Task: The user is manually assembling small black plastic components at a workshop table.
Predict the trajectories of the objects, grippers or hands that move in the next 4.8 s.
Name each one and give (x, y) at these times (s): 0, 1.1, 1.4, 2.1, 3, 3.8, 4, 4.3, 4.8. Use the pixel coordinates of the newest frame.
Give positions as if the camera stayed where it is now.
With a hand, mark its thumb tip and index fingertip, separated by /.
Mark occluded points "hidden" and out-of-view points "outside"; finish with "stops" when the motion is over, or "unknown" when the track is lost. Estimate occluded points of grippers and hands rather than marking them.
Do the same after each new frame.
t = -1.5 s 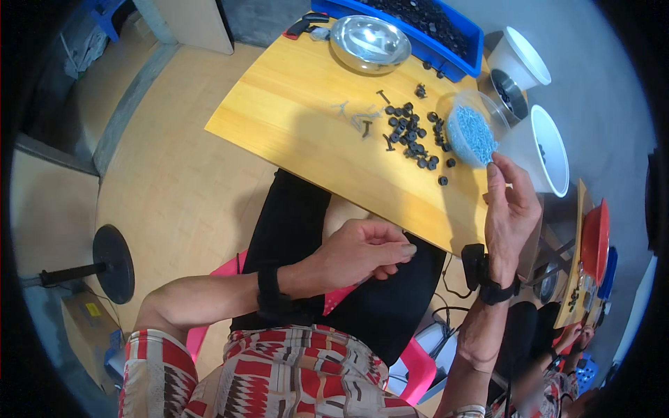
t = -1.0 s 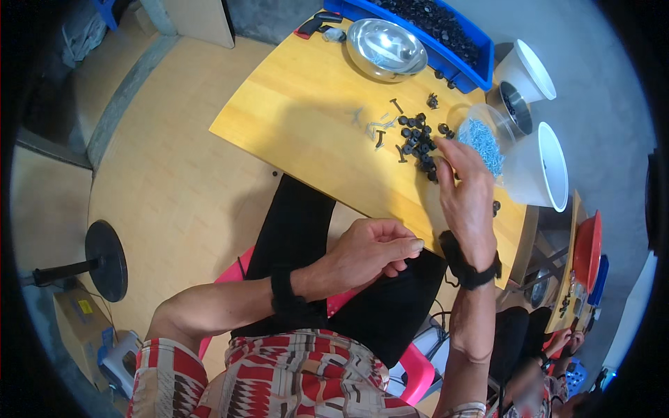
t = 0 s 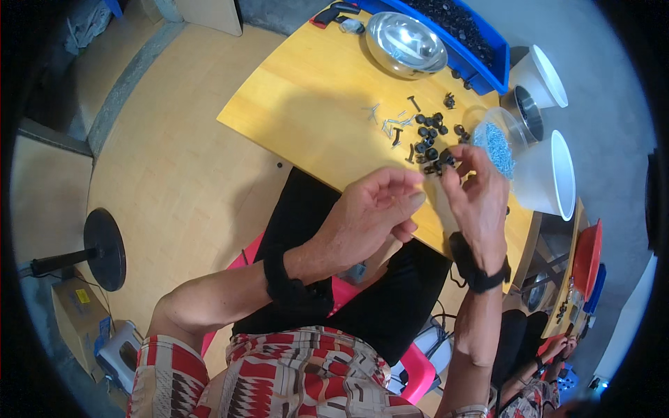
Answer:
black plastic stem with round head: hidden hidden hidden hidden (401, 185) (413, 196) (415, 197) (416, 193) (421, 204)
small black plastic cap: (447, 158) (451, 198) (450, 199) (425, 209) (421, 172) (425, 198) (427, 200) (428, 197) (429, 209)
round black plastic piece: (444, 156) (419, 188) (425, 179) (424, 161) stops
left hand: (422, 202)/(423, 192) (421, 199)/(415, 183) (422, 199)/(411, 168) (426, 215)/(430, 206) (410, 191)/(412, 180) (418, 205)/(422, 193) (419, 207)/(423, 195) (419, 201)/(424, 195) (424, 208)/(427, 208)
right hand: (454, 170)/(456, 156) (455, 205)/(459, 188) (456, 207)/(459, 190) (445, 216)/(452, 195) (427, 179)/(430, 180) (437, 200)/(425, 207) (442, 200)/(427, 211) (451, 198)/(440, 212) (429, 223)/(437, 201)

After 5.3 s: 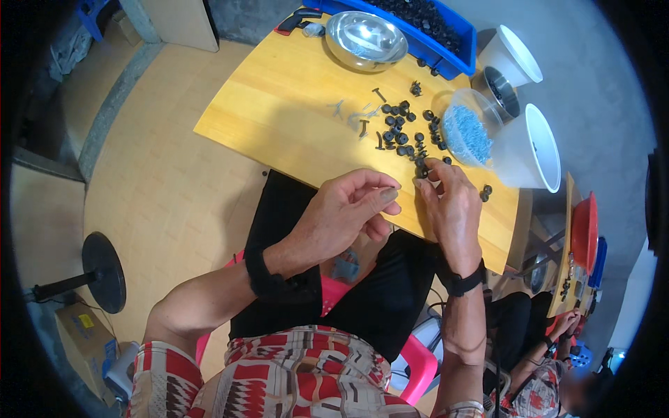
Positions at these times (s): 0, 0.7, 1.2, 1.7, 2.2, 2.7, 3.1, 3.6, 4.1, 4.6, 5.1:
black plastic stem with round head: hidden hidden (386, 201) (389, 200) (392, 199) (400, 205) hidden hidden hidden hidden hidden
small black plastic cap: (400, 199) (400, 207) (395, 202) (395, 192) (404, 199) (410, 205) (410, 210) (408, 209) (400, 194) (395, 197) (397, 198)
small metal spring: hidden hidden hidden (449, 161) (415, 197) (416, 203) (416, 212) (416, 210) (405, 191) (401, 193) hidden
left hand: (392, 196)/(395, 190) (394, 217)/(403, 201) (396, 212)/(408, 195) (394, 200)/(397, 188) (397, 208)/(403, 191) (400, 214)/(407, 198) (401, 218)/(407, 203) (399, 217)/(408, 202) (393, 202)/(404, 190) stops
right hand: (431, 182)/(433, 170) (474, 143)/(473, 139) (485, 133)/(484, 132) (461, 157)/(448, 151) (426, 197)/(419, 186) (424, 207)/(419, 197) (421, 215)/(419, 202) (432, 213)/(437, 191) (473, 196)/(474, 185) (462, 166)/(463, 157) (424, 179)/(435, 176)

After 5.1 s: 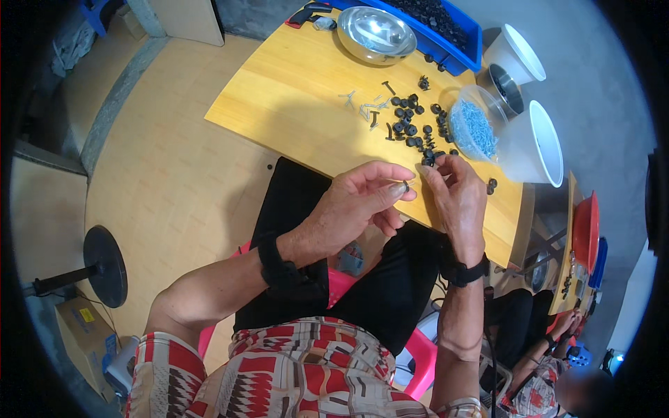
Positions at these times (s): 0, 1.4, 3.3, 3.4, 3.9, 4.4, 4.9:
small black plastic cap: (406, 187) (429, 227) (435, 296) stops
round black plastic housing: (428, 161) (452, 243) (452, 306) (454, 305) (447, 304) (444, 308) (442, 310)
small metal spring: hidden (436, 228) (442, 299) (442, 299) hidden hidden hidden
left hand: (398, 188)/(410, 178) (420, 226)/(431, 215) (424, 299)/(436, 286) (424, 299)/(437, 286) (428, 301)/(438, 287) (425, 300)/(435, 285) (423, 302)/(435, 286)
right hand: (430, 170)/(441, 168) (442, 248)/(457, 224) (441, 308)/(459, 286) (444, 306)/(461, 283) (451, 308)/(452, 279) (442, 309)/(454, 283) (432, 313)/(450, 291)

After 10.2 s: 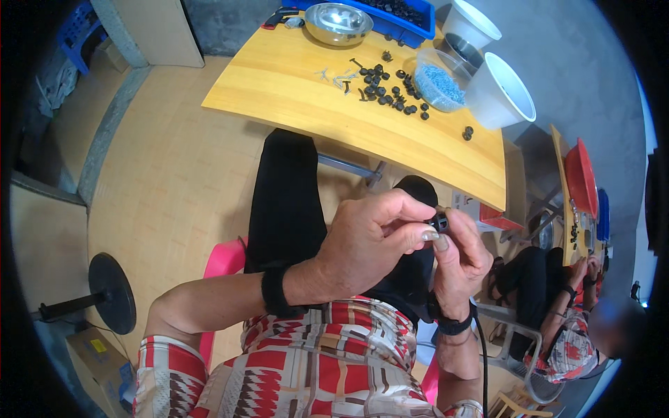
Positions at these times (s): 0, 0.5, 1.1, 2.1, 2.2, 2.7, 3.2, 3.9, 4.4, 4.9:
round black plastic housing: (441, 222) (439, 222) (432, 218) (444, 233) (450, 234) (440, 228) (441, 230) (441, 234) (424, 230) (428, 223)
left hand: (424, 231)/(428, 215) (424, 229)/(428, 215) (419, 219)/(421, 218) (427, 227)/(430, 234) (427, 227)/(431, 234) (426, 238)/(430, 221) (425, 246)/(428, 223) (424, 240)/(430, 219) (413, 236)/(414, 224) (412, 230)/(419, 216)
right hand: (432, 239)/(447, 213) (432, 238)/(443, 215) (421, 233)/(437, 208) (439, 241)/(450, 221) (440, 240)/(452, 221) (430, 241)/(445, 217) (429, 245)/(443, 219) (425, 247)/(442, 220) (415, 244)/(427, 222) (422, 236)/(434, 210)

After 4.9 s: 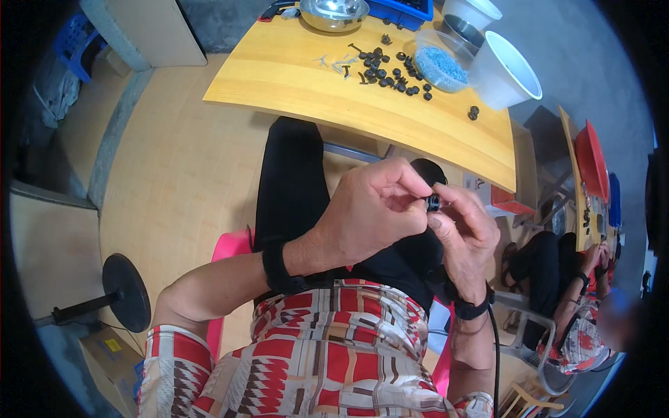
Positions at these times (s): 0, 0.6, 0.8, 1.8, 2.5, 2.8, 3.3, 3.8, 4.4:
round black plastic housing: (433, 203) (430, 208) (426, 210) (435, 208) (450, 219) (450, 209) (441, 202) stops
left hand: (417, 211)/(423, 196) (418, 217)/(422, 200) (416, 218)/(418, 201) (431, 193)/(417, 222) (437, 209)/(435, 247) (440, 202)/(442, 235) (433, 198)/(428, 220) (432, 206)/(429, 225) (430, 189)/(427, 213)
right hand: (428, 217)/(439, 190) (425, 221)/(437, 198) (422, 221)/(433, 201) (423, 220)/(436, 197) (448, 225)/(438, 210) (450, 213)/(436, 199) (441, 209)/(435, 186) (442, 208)/(421, 202) (429, 214)/(436, 189)

